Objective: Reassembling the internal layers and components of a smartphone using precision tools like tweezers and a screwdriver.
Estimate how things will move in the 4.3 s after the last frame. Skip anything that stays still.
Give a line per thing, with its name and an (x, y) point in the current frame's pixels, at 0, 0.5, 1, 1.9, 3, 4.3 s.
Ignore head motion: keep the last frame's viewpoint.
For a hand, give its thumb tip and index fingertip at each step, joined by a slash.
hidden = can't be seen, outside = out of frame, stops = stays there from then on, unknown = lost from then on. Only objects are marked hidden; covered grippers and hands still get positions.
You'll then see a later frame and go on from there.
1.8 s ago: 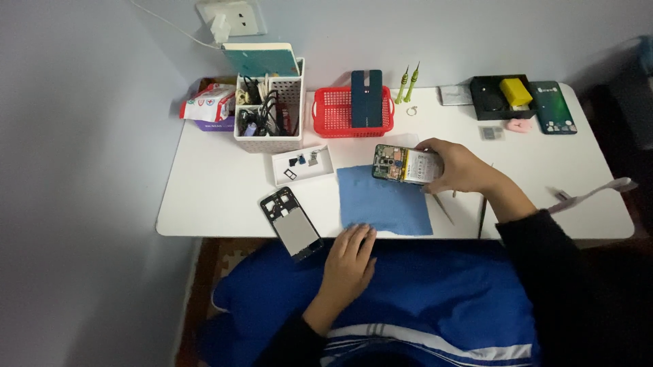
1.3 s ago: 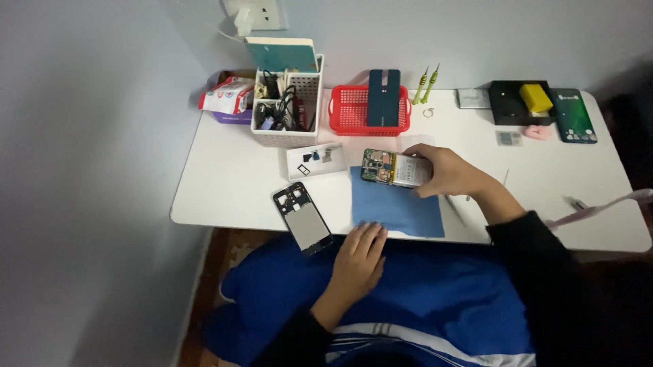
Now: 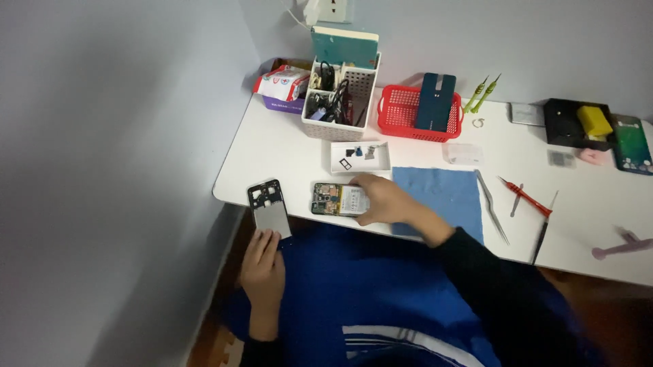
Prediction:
opened phone body with battery and circuit board: (342, 200) (321, 193) stops
black phone midframe with grey panel: (270, 214) (263, 214) (264, 214) (302, 198) (438, 212) (440, 214)
left hand: (274, 246)/(276, 234) (267, 244)/(269, 234) (270, 245)/(270, 234) (301, 238)/(303, 231) (421, 236)/(434, 231) (420, 242)/(408, 222)
right hand: (360, 222)/(351, 189) (332, 217)/(334, 175) (330, 217)/(341, 173) (422, 232)/(433, 218) (450, 260)/(453, 240) (432, 260)/(448, 241)

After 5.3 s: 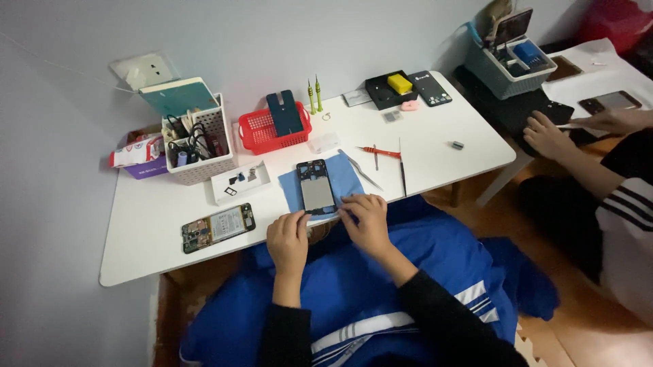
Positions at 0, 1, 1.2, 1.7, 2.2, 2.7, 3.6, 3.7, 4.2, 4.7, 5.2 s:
left hand: (308, 214)/(304, 212) (298, 224)/(303, 215) (300, 225)/(306, 214) (310, 220)/(303, 209) (313, 220)/(305, 210) (312, 219)/(306, 207) (312, 221)/(308, 210) (312, 221)/(307, 211) (312, 218)/(309, 208) (314, 216)/(308, 204) (331, 198)/(316, 178)
right hand: (339, 209)/(341, 208) (339, 211)/(340, 208) (340, 213)/(340, 210) (322, 216)/(323, 214) (334, 214)/(334, 218) (346, 210)/(353, 199) (352, 202)/(341, 176) (352, 202)/(342, 181) (351, 194)/(341, 192) (341, 194)/(332, 191) (362, 171)/(357, 161)

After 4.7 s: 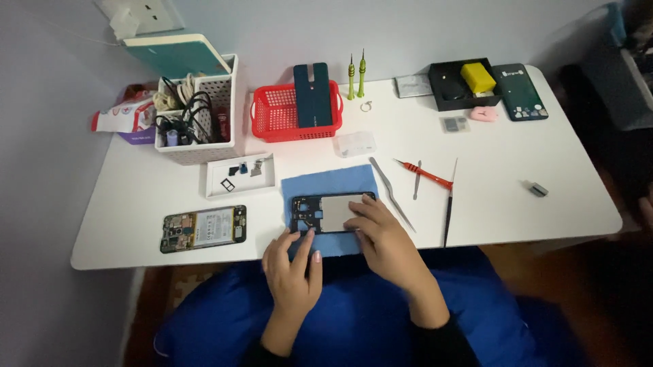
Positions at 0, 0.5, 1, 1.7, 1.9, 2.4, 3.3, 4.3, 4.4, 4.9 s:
silver metal tweezers: (391, 193) (391, 193) (391, 193) (391, 193) (391, 193) (391, 193) (390, 193) (416, 185) (421, 186) (439, 190)
left hand: (315, 252)/(312, 232) (339, 242)/(326, 210) (350, 236)/(318, 198) (342, 241)/(318, 199) (333, 241)/(318, 200) (336, 237)/(324, 199) (336, 238)/(306, 184) (360, 251)/(354, 214) stops
right hand: (356, 232)/(345, 225) (391, 206)/(387, 193) (355, 213)/(362, 189) (342, 238)/(358, 192) (341, 242)/(357, 193) (342, 244)/(360, 190) (393, 206)/(396, 203) (416, 204)/(407, 186) (418, 205)/(413, 189) (414, 208)/(424, 195)

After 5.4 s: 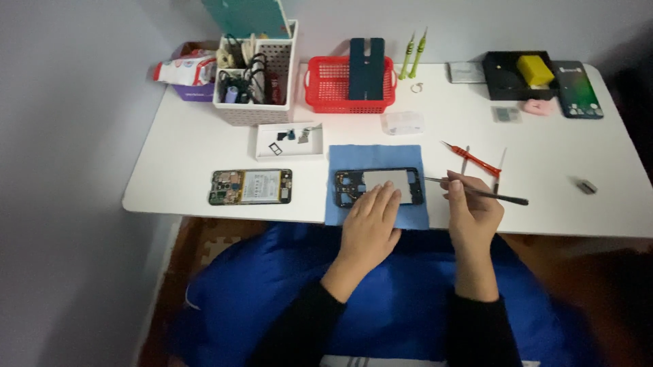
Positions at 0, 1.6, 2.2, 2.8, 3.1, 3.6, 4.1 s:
silver metal tweezers: (475, 191) (310, 155) (312, 151) (329, 141) (330, 143) (304, 136) (311, 127)
shallow white parts tray: (289, 141) (289, 141) (289, 141) (289, 141) (289, 141) (276, 146) (270, 138)
left hand: (398, 227)/(400, 191) (420, 229)/(425, 216) (407, 228)/(412, 198) (415, 235)/(415, 216) (413, 236)/(417, 211) (405, 231)/(406, 196) (398, 218)/(404, 209)
right hand: (450, 177)/(448, 174) (311, 160)/(301, 146) (311, 156)/(304, 143) (327, 143)/(322, 135) (327, 144)/(323, 138) (296, 135)/(297, 141) (302, 127)/(300, 128)

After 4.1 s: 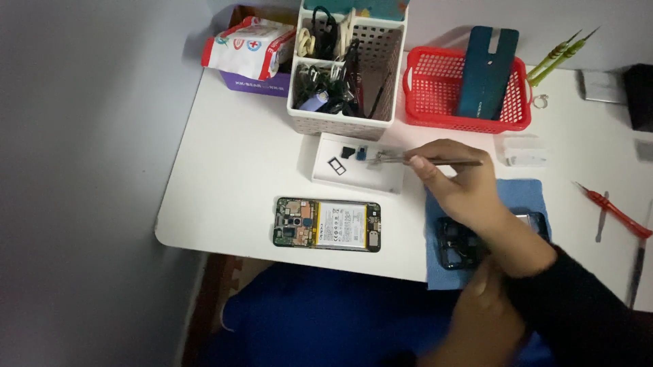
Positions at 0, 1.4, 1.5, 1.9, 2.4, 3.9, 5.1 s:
silver metal tweezers: (428, 161) (460, 162) (460, 163) (457, 163) (456, 165) (456, 171) (456, 173)
left hand: (521, 287)/(530, 276) (516, 299)/(526, 272) stops
right hand: (412, 158)/(405, 156) (442, 155)/(444, 167) (441, 155)/(444, 167) (439, 156)/(442, 166) (437, 160)/(438, 167) (436, 173)/(433, 173) (434, 175)/(434, 175)

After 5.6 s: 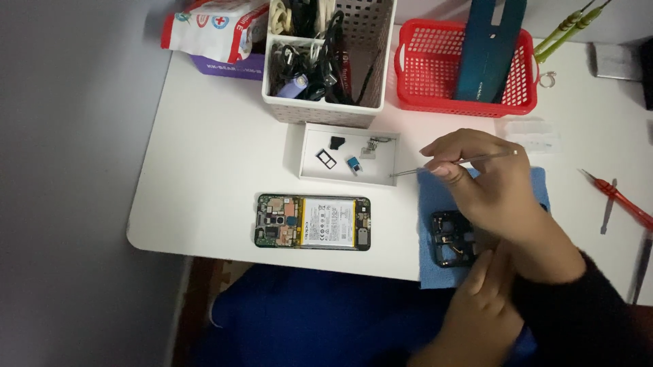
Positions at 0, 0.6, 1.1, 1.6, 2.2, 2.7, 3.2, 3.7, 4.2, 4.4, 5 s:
silver metal tweezers: (455, 163) outside (593, 269) (561, 247) (552, 239) (554, 242) (543, 245) (549, 247) (541, 245) stops
left hand: (516, 289)/(526, 269) (537, 320)/(543, 265) (511, 291)/(513, 257) (482, 265)/(491, 252) (474, 251)/(469, 234) (472, 248)/(465, 233) (458, 252)/(458, 235) (459, 242)/(445, 242) (457, 241)/(458, 228) (455, 236)/(454, 234) (458, 239)/(463, 228)
right hand: (433, 168)/(431, 165) (622, 223)/(601, 246) (641, 261)/(596, 267) (594, 237)/(560, 247) (565, 228)/(543, 238) (563, 229)/(543, 241) (541, 235)/(525, 242) (546, 239)/(528, 243) (537, 233)/(521, 238) (540, 232)/(524, 238) (544, 232)/(527, 239)

